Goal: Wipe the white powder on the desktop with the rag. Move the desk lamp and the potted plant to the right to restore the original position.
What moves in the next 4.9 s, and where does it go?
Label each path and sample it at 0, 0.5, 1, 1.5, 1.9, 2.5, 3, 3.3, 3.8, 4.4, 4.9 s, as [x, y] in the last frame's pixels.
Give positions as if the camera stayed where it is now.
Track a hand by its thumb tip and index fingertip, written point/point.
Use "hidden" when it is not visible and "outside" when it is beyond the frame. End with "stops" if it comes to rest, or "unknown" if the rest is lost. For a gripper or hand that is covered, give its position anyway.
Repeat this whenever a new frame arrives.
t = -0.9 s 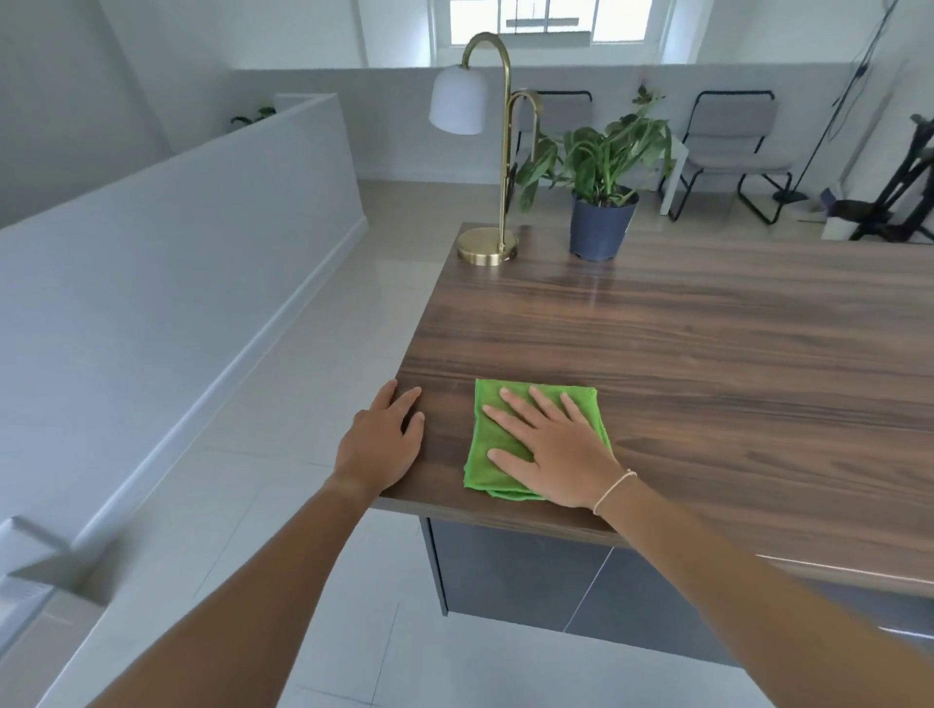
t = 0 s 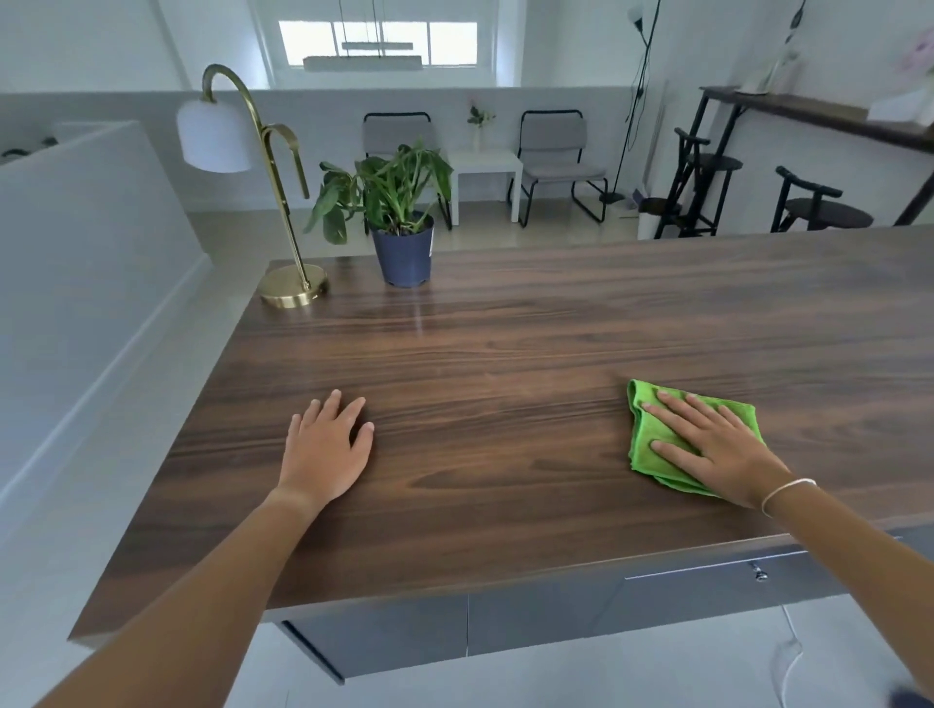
green rag: [693, 438] [686, 432] [678, 433] [624, 407] [656, 409] stops
left hand: [367, 423]/[359, 395] [370, 428]/[356, 401] [392, 431]/[374, 405] [364, 404]/[347, 382] [314, 356]/[303, 336] [290, 279]/[281, 265] [309, 246]/[296, 234] [299, 228]/[278, 215] [288, 223]/[283, 213] [279, 183]/[291, 173] [275, 183]/[286, 168]
right hand: [662, 449]/[644, 399] [680, 446]/[644, 395] [652, 441]/[637, 394] [589, 404]/[573, 364] [474, 345]/[473, 311] [400, 284]/[421, 250] [401, 255]/[431, 226] [388, 251]/[425, 215] [384, 253]/[422, 214] [380, 254]/[421, 217] [389, 255]/[427, 217]

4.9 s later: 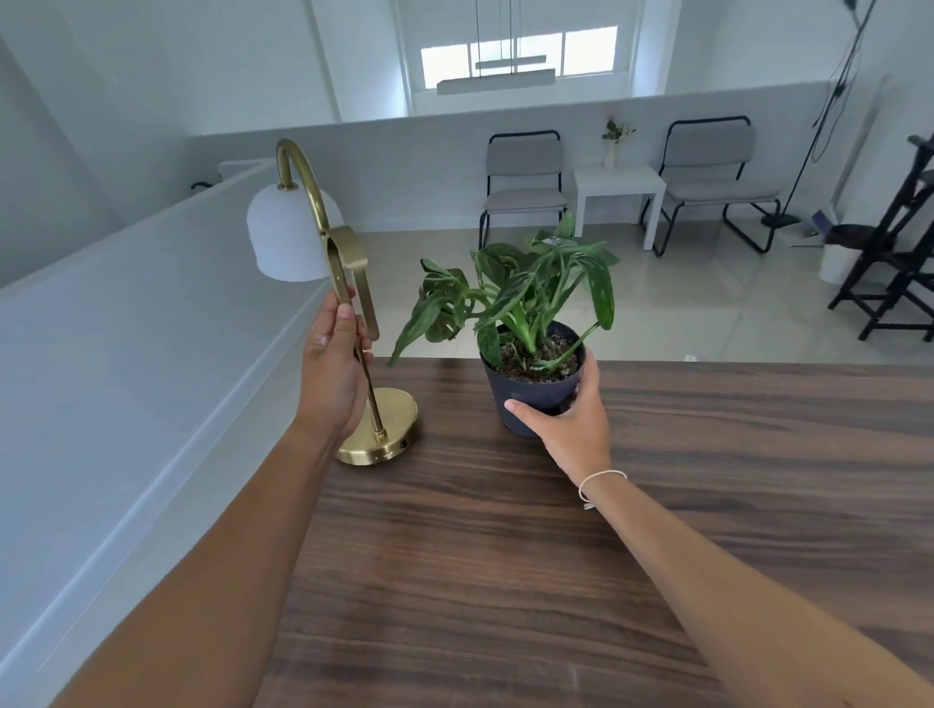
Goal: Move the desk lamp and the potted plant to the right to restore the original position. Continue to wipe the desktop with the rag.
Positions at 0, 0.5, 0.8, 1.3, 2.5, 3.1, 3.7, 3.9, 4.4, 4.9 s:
brass desk lamp with white shade: [344, 299] [386, 316] [442, 352] [463, 414] [434, 453] stops
leafy plant in blue pot: [531, 346] [609, 380] [694, 443] [739, 509] stops
left hand: [346, 307]/[363, 287] [391, 321]/[412, 305] [441, 368]/[459, 328] [458, 434]/[491, 394] [375, 707]/[378, 620] outside outside outside outside outside
right hand: [505, 405]/[568, 340] [573, 454]/[661, 374] [647, 535]/[771, 446] [683, 609]/[826, 517] outside outside outside/[422, 672] outside outside outside

